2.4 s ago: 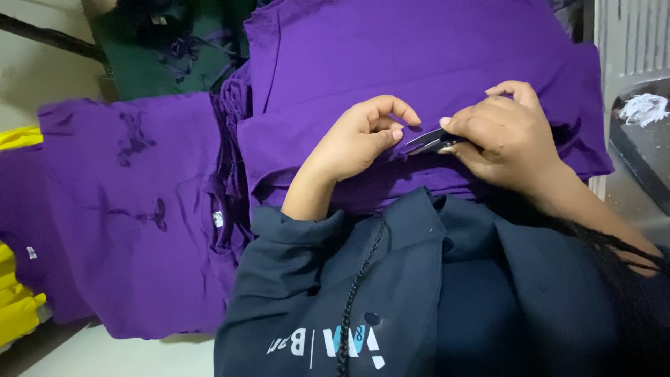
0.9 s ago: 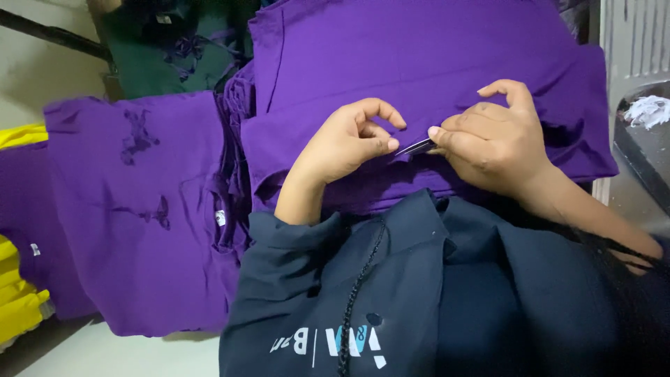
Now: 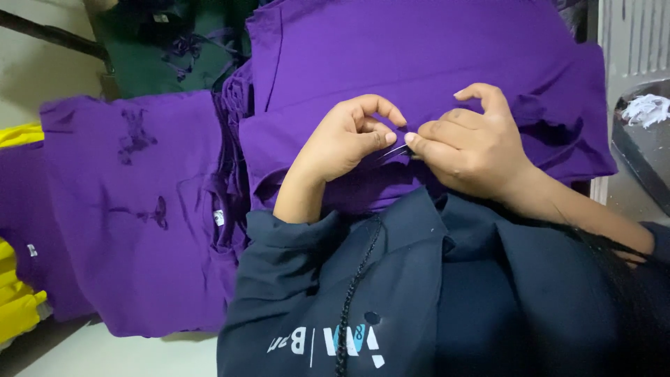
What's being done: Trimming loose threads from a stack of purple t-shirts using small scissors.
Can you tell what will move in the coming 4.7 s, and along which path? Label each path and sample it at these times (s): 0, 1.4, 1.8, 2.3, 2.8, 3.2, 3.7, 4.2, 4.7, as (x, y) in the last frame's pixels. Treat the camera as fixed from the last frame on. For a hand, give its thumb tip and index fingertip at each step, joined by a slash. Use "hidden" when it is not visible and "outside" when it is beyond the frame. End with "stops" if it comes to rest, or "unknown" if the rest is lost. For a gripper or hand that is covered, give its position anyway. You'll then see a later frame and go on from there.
small thread scissors: (404, 150) (360, 159) (340, 161) (329, 171) (335, 170) (327, 172) (308, 172) (318, 163) (309, 172)
purple t-shirt: (419, 128) (402, 131) (393, 136) (361, 151) (351, 151) (352, 150) (349, 151) (339, 155) (339, 154)
left hand: (395, 134)/(401, 127) (356, 142)/(361, 134) (344, 141)/(352, 130) (318, 164)/(323, 155) (314, 165)/(320, 157) (316, 162)/(320, 157) (308, 155)/(313, 146) (292, 169)/(298, 158) (299, 165)/(303, 156)
right hand: (413, 135)/(416, 143) (370, 141)/(372, 147) (352, 146)/(351, 152) (334, 156)/(344, 164) (337, 152)/(353, 163) (329, 155)/(338, 164) (312, 156)/(317, 165) (323, 148)/(330, 158) (309, 155)/(326, 165)

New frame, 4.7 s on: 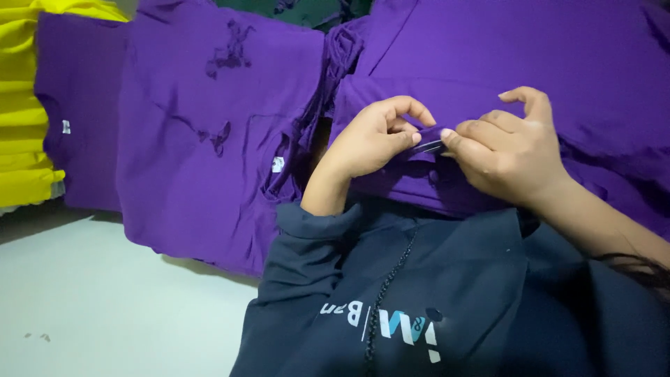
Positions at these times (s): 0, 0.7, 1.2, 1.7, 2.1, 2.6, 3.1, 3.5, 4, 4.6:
small thread scissors: (433, 146) (425, 127) (431, 125) (442, 130) (435, 132) (436, 136) (429, 136) (424, 142) (437, 139) (444, 148)
left hand: (418, 135)/(430, 128) (423, 116)/(434, 103) (391, 137)/(408, 121) (399, 138)/(416, 122) (405, 136)/(421, 122) (416, 134)/(429, 120) (423, 128)/(435, 114) (412, 154)/(414, 123) (393, 149)/(410, 135) (401, 155)/(422, 140)
right hand: (444, 128)/(457, 145) (436, 112)/(437, 124) (439, 116)/(442, 117) (454, 110)/(461, 123) (445, 118)/(452, 126) (447, 118)/(453, 131) (438, 120)/(444, 133) (434, 123)/(439, 138) (448, 126)/(450, 128) (448, 139)/(460, 134)

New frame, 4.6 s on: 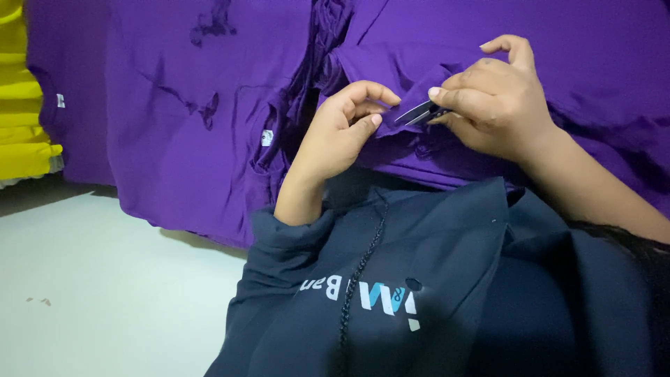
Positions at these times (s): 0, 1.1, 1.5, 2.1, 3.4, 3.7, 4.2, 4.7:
small thread scissors: (422, 113) (421, 125) (411, 131) (470, 99) hidden outside outside outside
purple t-shirt: (455, 110) (453, 114) (449, 115) (459, 112) (545, 159) (567, 165) (534, 162) (621, 158)
left hand: (377, 119)/(397, 103) (395, 122)/(414, 106) (399, 121)/(416, 104) (366, 105)/(385, 82) (341, 127)/(354, 98) (326, 156)/(356, 137) (523, 147)/(516, 120) outside
right hand: (426, 104)/(437, 98) (425, 108)/(432, 114) (422, 113)/(429, 121) (479, 99)/(495, 86) unknown

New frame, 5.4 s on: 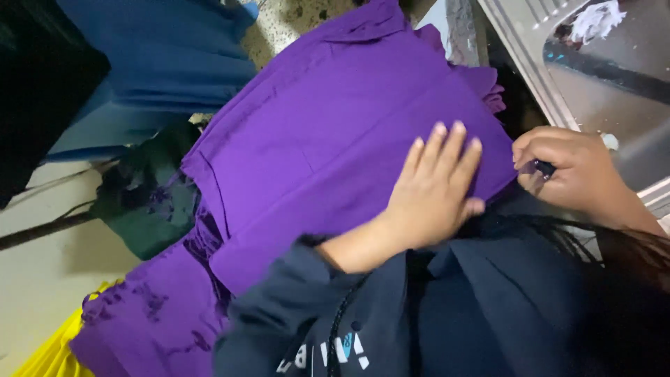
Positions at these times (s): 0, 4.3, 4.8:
small thread scissors: (540, 169) (360, 31) (360, 28)
purple t-shirt: (366, 188) (340, 281) (340, 281)
right hand: (519, 160)/(522, 171) (373, 44)/(366, 30) (374, 43)/(367, 26)

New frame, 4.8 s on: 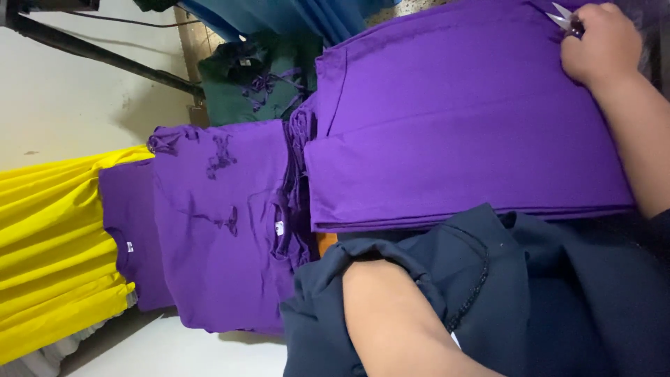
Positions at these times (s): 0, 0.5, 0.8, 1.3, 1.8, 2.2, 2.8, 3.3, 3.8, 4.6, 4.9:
small thread scissors: (567, 22) (560, 21) (558, 23) (578, 19) (652, 5) (649, 151) (626, 120) (593, 131) (582, 135) (597, 129) (580, 125)
purple t-shirt: (445, 68) (445, 68) (445, 68) (456, 56) (534, 28) (557, 65) (548, 75) (547, 75) (543, 74) (535, 71) (541, 68)
right hand: (573, 41)/(573, 24) (571, 38)/(569, 28) (565, 41)/(566, 30) (580, 33)/(591, 14) outside/(641, 11) (613, 135)/(614, 135) (586, 122)/(593, 110) (567, 133)/(579, 114) (559, 136)/(577, 110) (586, 145)/(604, 123) (571, 145)/(605, 132)

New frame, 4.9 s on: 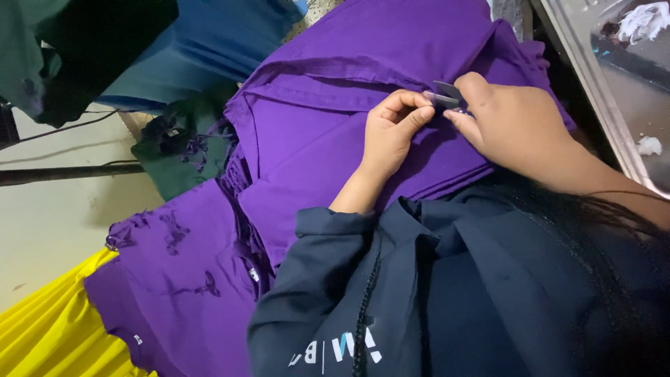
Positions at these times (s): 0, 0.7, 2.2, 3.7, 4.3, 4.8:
small thread scissors: (450, 98) (446, 105) (470, 85) hidden (308, 191) (313, 167)
purple t-shirt: (372, 79) (370, 80) (374, 78) (329, 163) (323, 173) (330, 171)
left hand: (431, 110)/(426, 108) (430, 111)/(426, 111) (439, 120)/(434, 121) (238, 198)/(237, 184) (282, 202)/(257, 183) (292, 199)/(262, 181)
right hand: (450, 118)/(472, 97) (456, 126)/(474, 107) (444, 95)/(451, 90) (387, 161)/(371, 128) (286, 196)/(283, 196) (307, 198)/(305, 183)

